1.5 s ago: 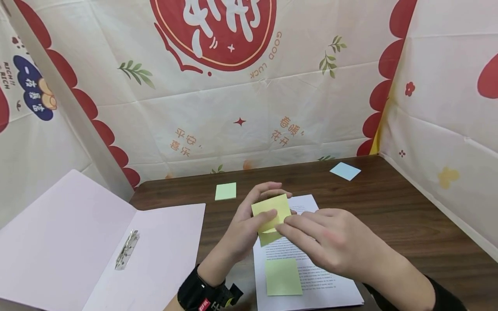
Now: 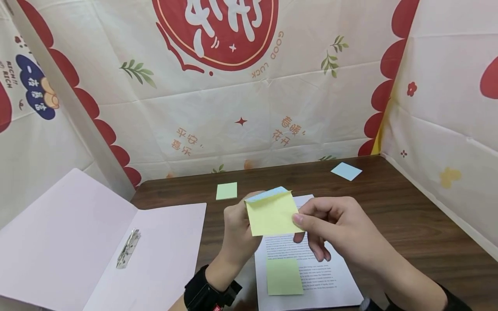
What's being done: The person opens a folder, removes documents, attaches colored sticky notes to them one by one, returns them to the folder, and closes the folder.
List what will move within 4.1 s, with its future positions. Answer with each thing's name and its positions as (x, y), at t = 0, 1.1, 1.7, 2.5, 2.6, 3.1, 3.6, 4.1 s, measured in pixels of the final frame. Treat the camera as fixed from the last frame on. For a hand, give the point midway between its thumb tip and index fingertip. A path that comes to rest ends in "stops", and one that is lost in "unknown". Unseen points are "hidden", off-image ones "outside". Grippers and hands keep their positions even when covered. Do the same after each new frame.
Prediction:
yellow sticky note pad: (267, 199) (202, 196) stops
single yellow sticky note: (274, 214) (285, 195) (287, 194) (310, 223) (311, 234) (310, 240) (310, 242) (305, 241)
left hand: (281, 199) (203, 185) (275, 181) (302, 212) (304, 221) (308, 249) stops
right hand: (304, 225) (314, 206) (315, 204) (319, 212) (320, 219) (318, 228) (315, 232) (309, 245)

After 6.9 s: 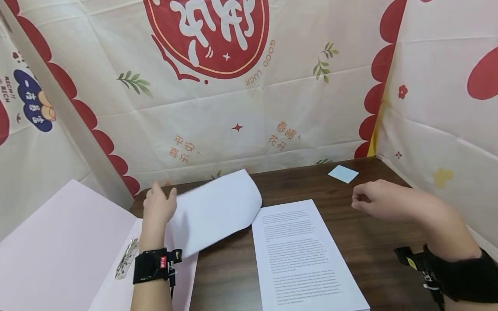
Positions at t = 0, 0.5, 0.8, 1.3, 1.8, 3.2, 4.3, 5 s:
blue sticky note pad: (343, 175) (343, 175) (343, 175) (338, 174) (340, 181) (288, 229) (283, 230) (274, 231)
left hand: (178, 186) (293, 241) (303, 275) (303, 278) (302, 279) (290, 191) (300, 207) (288, 203)
right hand: (362, 206) (355, 215) (344, 192) (350, 176) (354, 184) (294, 216) (295, 219) (295, 222)

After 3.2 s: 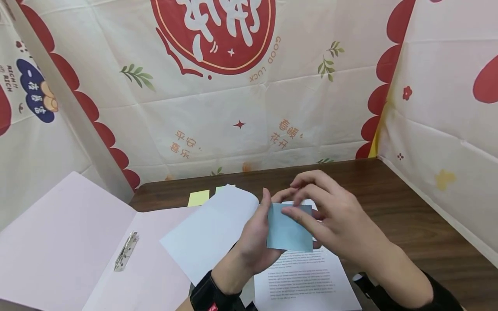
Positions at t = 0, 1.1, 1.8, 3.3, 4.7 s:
blue sticky note pad: (290, 227) (286, 228) (276, 229) (259, 186) (259, 186)
single blue sticky note: hidden (277, 210) (276, 209) (284, 196) (292, 232)
left hand: (293, 189) (303, 206) (289, 201) (252, 157) (289, 219)
right hand: (296, 214) (298, 217) (298, 220) (311, 201) (301, 219)

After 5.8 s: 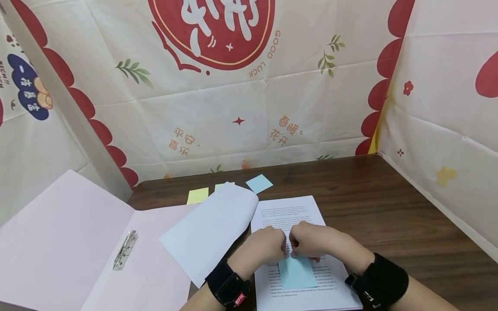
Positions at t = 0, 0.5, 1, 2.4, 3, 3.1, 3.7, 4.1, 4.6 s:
left hand: (291, 256) (290, 256) (274, 230) (286, 241) (324, 255) (329, 243) (259, 209) (259, 210) (268, 203)
right hand: (302, 256) (314, 253) (319, 249) (320, 251) (320, 250) (319, 246) (330, 222) (325, 227) (322, 231)

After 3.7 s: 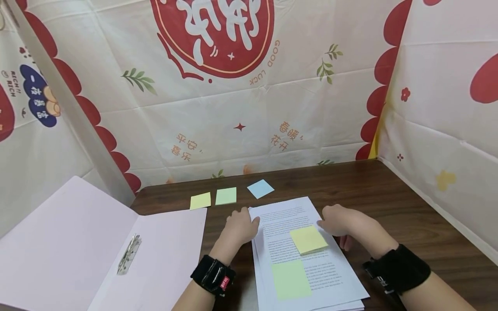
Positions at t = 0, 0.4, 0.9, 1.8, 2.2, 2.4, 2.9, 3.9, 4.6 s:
single yellow sticky note: (309, 239) (308, 244) (302, 246) (290, 200) (289, 199) (294, 193) (296, 192) (293, 224) (305, 252)
stapled printed document: (302, 252) (301, 254) (292, 250) (274, 202) (274, 203) (280, 196) (283, 195) (285, 240) (297, 260)
pale pink folder with metal clip: (118, 255) (118, 255) (118, 255) (118, 255) (118, 255) (118, 255) (118, 257) (207, 274) (243, 265)
left hand: (261, 212) (260, 214) (269, 206) (237, 168) (234, 167) (221, 168) (163, 241) (233, 265) (248, 272)
right hand: (330, 225) (326, 230) (323, 234) (313, 190) (313, 190) (318, 185) (321, 184) (316, 214) (326, 245)

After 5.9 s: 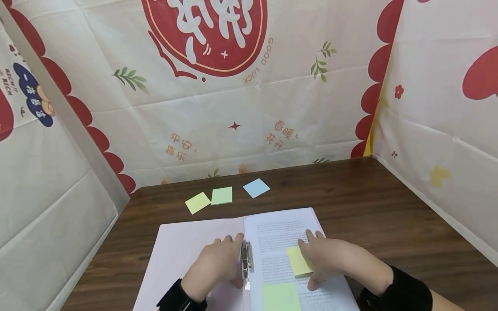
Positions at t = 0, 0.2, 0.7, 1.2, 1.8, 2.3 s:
left hand: (249, 261) (245, 269) (249, 273) (255, 278) (211, 255) unknown

